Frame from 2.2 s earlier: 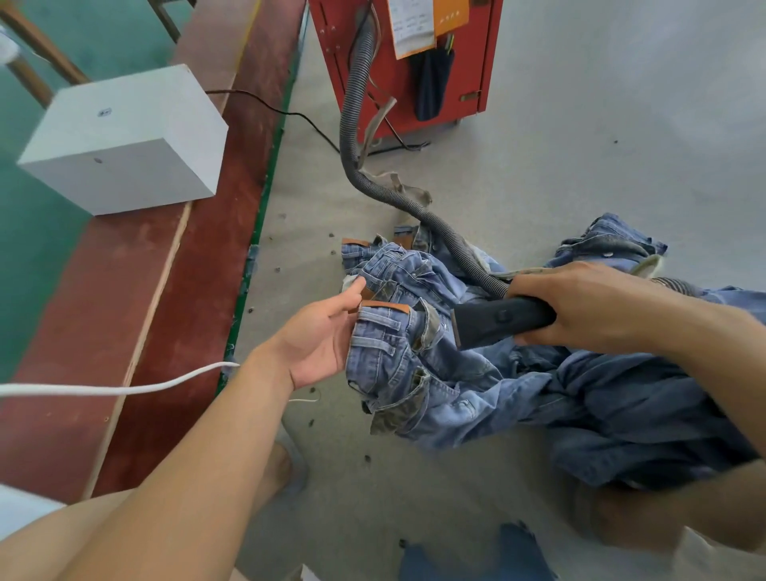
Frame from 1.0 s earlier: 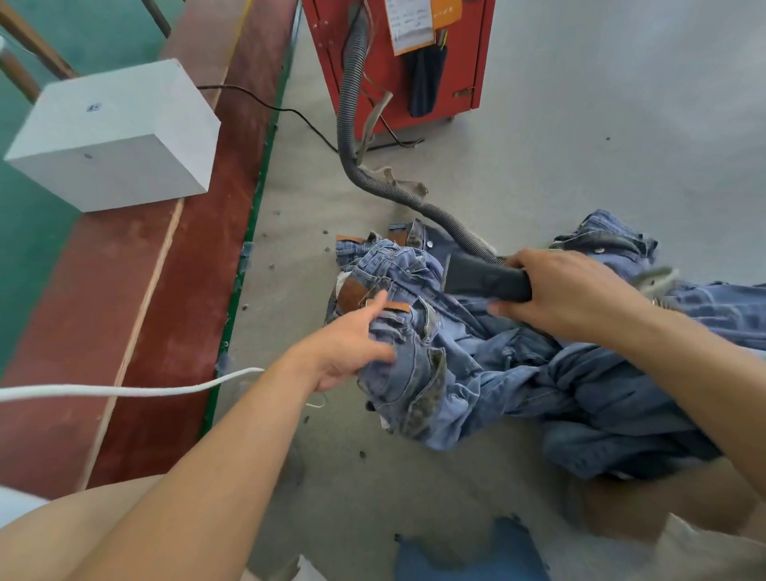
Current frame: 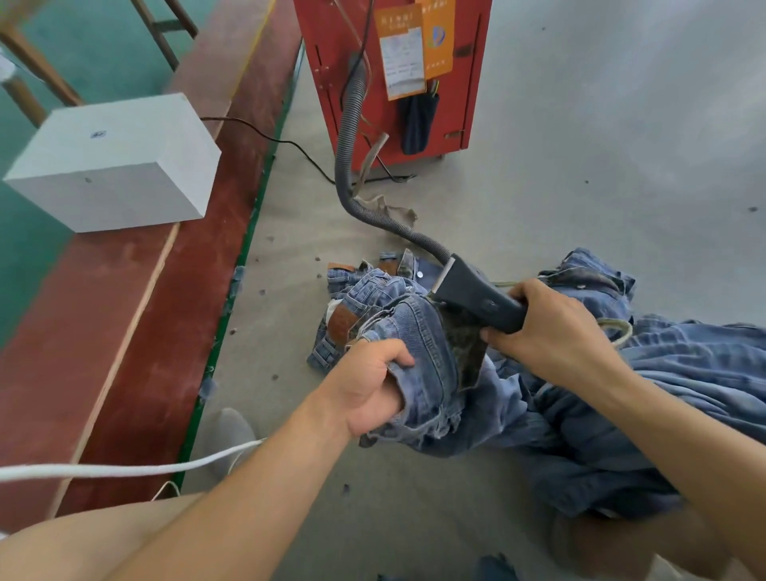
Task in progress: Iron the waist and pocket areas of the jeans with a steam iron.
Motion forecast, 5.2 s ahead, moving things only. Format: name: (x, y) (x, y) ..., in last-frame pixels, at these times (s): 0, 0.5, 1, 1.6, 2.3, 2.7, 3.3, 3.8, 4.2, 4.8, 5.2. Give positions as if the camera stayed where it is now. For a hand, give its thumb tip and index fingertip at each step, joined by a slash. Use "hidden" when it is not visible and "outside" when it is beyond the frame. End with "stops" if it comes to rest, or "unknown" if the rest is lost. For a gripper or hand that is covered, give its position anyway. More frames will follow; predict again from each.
black handheld steam iron with hose: (481, 297) (507, 298) (484, 309) (475, 305) (500, 295) (478, 296) (494, 323) (477, 358) (476, 363) (462, 384) (470, 354)
blue jeans with camouflage pocket flaps: (461, 389) (460, 390) (466, 392) (468, 391) (461, 389) (462, 401) (463, 400) (470, 414) (469, 419) (466, 427) (470, 409)
left hand: (417, 364)/(437, 347) (412, 381)/(435, 360) (413, 381)/(448, 351) (382, 350)/(422, 328) (406, 361)/(422, 336) (411, 369)/(434, 339) (401, 355)/(428, 332) (408, 362)/(433, 337) (407, 363)/(423, 343) (398, 348)/(410, 343) (402, 334)/(425, 335)
right hand: (478, 332)/(507, 304) (501, 321)/(532, 307) (486, 333)/(507, 317) (474, 333)/(486, 310) (499, 321)/(507, 303) (477, 323)/(483, 300) (496, 349)/(500, 327) (490, 369)/(485, 349) (490, 362)/(478, 349) (485, 369)/(458, 364) (482, 351)/(461, 337)

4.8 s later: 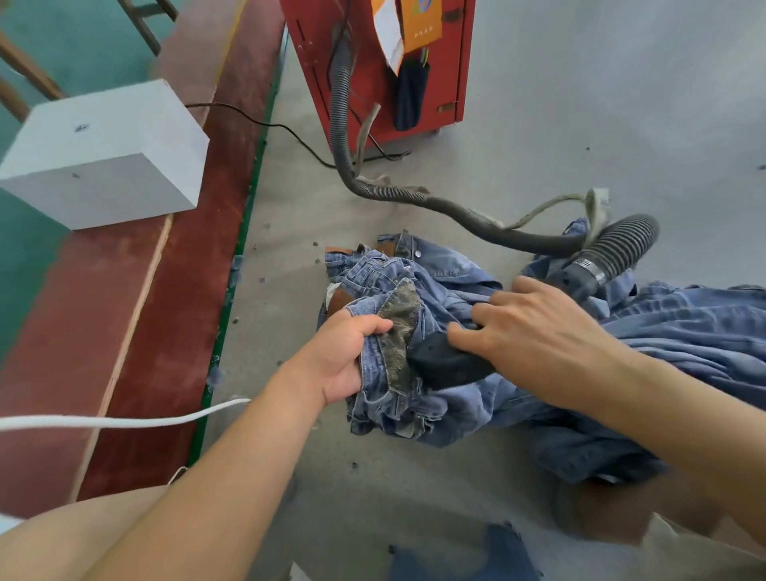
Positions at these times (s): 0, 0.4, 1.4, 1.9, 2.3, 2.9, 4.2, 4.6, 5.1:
black handheld steam iron with hose: (457, 358) (463, 328) (476, 304) (464, 309) (471, 312) (446, 348) (496, 294) (451, 300) (418, 281)
blue jeans with camouflage pocket flaps: (464, 401) (467, 383) (469, 374) (461, 378) (466, 380) (465, 391) (461, 372) (450, 373) (458, 380)
left hand: (393, 326)/(406, 321) (396, 313)/(419, 312) (401, 358)/(421, 322) (395, 373)/(415, 329) (392, 358)/(419, 321) (395, 348)/(422, 315) (372, 314)/(389, 313) (350, 295)/(385, 303) (354, 263)/(399, 285)
right hand: (480, 343)/(452, 339) (476, 324)/(454, 311) (499, 305)/(475, 294) (490, 310)/(464, 295) (496, 308)/(472, 298) (476, 339)/(446, 330) (520, 304)/(502, 290) (467, 312)/(451, 292) (428, 301)/(421, 276)

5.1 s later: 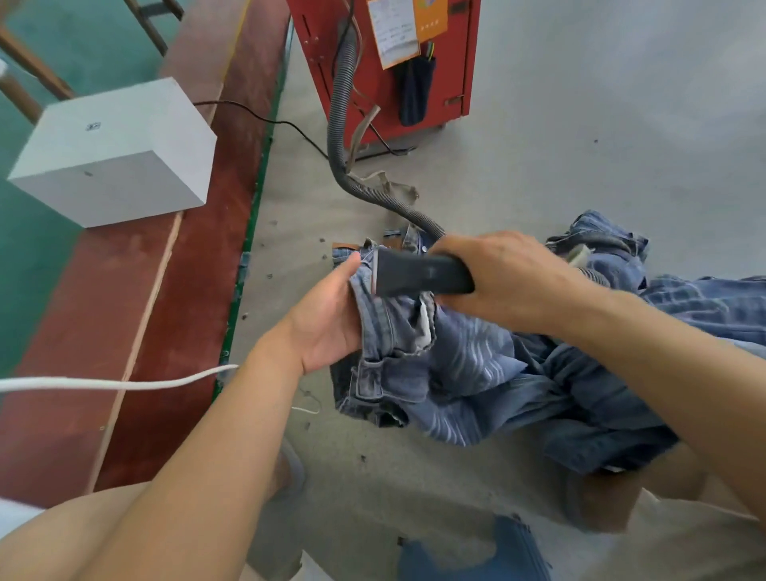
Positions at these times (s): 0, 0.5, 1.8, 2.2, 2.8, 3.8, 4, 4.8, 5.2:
black handheld steam iron with hose: (426, 273) (493, 273) (520, 314) (508, 338) (468, 341) (476, 340) (491, 300) (437, 338) (465, 316)
blue jeans with camouflage pocket flaps: (467, 371) (462, 367) (474, 373) (486, 385) (486, 396) (490, 401) (478, 393) (482, 398) (475, 381)
left hand: (363, 256)/(407, 278) (376, 323)/(377, 320) (395, 338)/(401, 348) (401, 318)/(430, 331) (405, 310)/(440, 327) (391, 314)/(437, 336) (389, 304)/(427, 328) (361, 278)/(435, 328) (360, 277)/(433, 316)
right hand: (437, 293)/(429, 268) (503, 290)/(498, 264) (529, 333)/(516, 297) (516, 354)/(509, 326) (480, 355)/(474, 329) (485, 348)/(469, 326) (502, 320)/(482, 290) (446, 364)/(426, 326) (478, 331)/(460, 307)

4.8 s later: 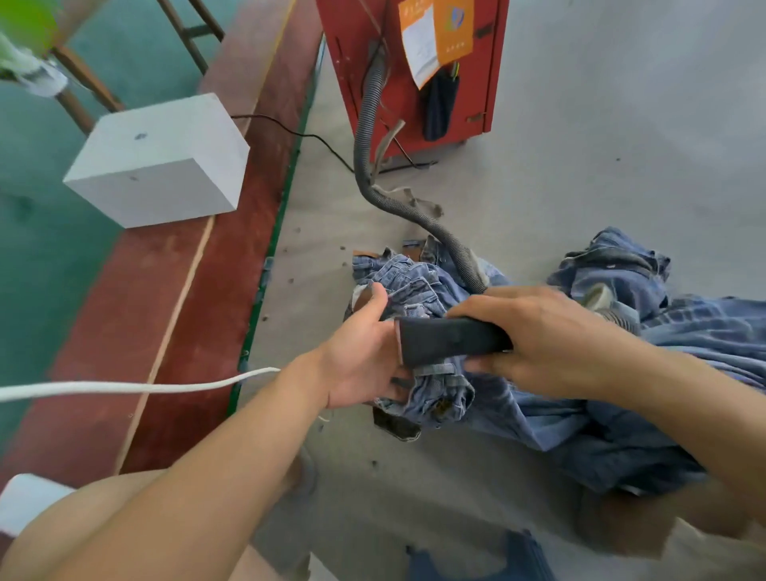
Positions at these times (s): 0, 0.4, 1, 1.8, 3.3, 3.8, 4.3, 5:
black handheld steam iron with hose: (455, 339) (482, 320) (492, 308) (485, 293) (527, 269) (497, 325) (504, 313) (541, 352)
blue jeans with camouflage pocket flaps: (497, 401) (490, 385) (491, 388) (503, 391) (500, 379) (506, 385) (507, 379) (489, 368)
left hand: (383, 280)/(452, 332) (382, 279)/(450, 321) (367, 270)/(447, 311) (383, 266)/(463, 299) (429, 332)/(434, 336) (439, 301)/(463, 316) (431, 289)/(468, 317) (438, 278)/(450, 294)
right hand: (463, 364)/(445, 327) (495, 335)/(477, 312) (503, 331)/(480, 301) (490, 323)/(479, 284) (528, 308)/(558, 271) (501, 334)/(507, 317) (506, 327)/(516, 311) (566, 345)/(552, 344)

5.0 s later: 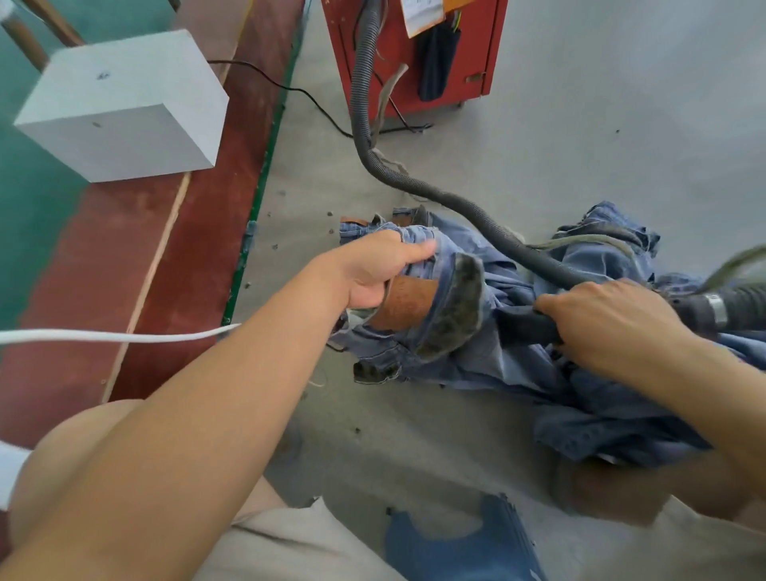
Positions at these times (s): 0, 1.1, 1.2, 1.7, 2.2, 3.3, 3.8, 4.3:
black handheld steam iron with hose: (533, 326) (520, 235) (509, 240) (558, 225) (530, 293) (536, 303) (543, 269) (533, 264)
blue jeans with camouflage pocket flaps: (479, 341) (494, 345) (492, 347) (486, 338) (489, 350) (487, 349) (499, 337) (473, 338)
left hand: (430, 247)/(442, 264) (450, 312)/(481, 297) (454, 315)/(481, 301) (444, 300)/(467, 284) (440, 296)/(452, 286) (429, 318)/(450, 301) (432, 341)/(470, 314) (404, 283)/(432, 287)
right hand: (559, 320)/(544, 318) (501, 276)/(537, 240) (498, 278)/(529, 246) (550, 262)/(576, 227) (551, 292)/(520, 274) (561, 304)/(516, 283) (571, 278)/(531, 257) (555, 281)/(516, 248)

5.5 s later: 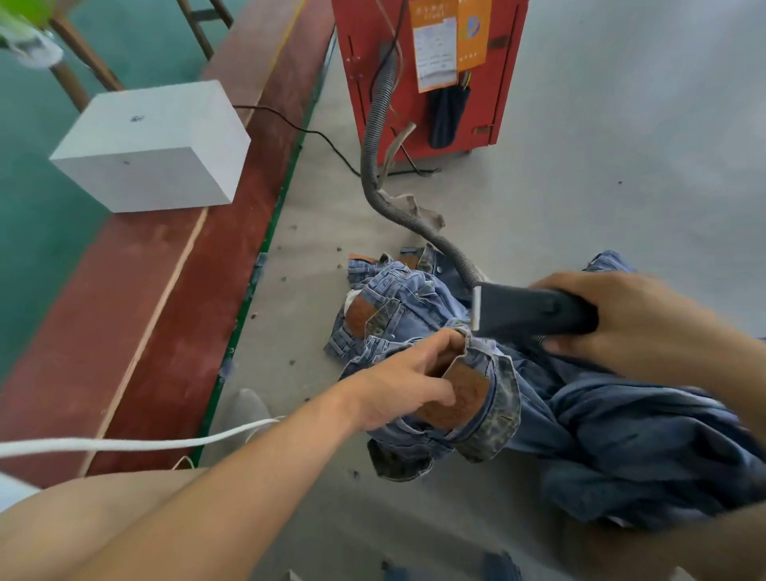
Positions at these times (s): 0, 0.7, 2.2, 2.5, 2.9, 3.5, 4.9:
black handheld steam iron with hose: (534, 311) (538, 328) (495, 318) (495, 358) (487, 362) (532, 295) (553, 239)
blue jeans with camouflage pocket flaps: (503, 407) (484, 399) (494, 416) (490, 411) (486, 411) (482, 405) (502, 396)
left hand: (449, 398)/(479, 358) (430, 348)/(444, 353) (439, 302)/(473, 357) (443, 298)/(484, 346) (439, 295)/(474, 332) (442, 331)/(443, 351) (488, 347)/(493, 360)
right hand: (546, 347)/(519, 307) (548, 356)/(515, 314) (506, 347)/(479, 304) (513, 363)/(476, 333) (514, 359)/(473, 331) (533, 332)/(560, 296) (519, 271)/(544, 280)

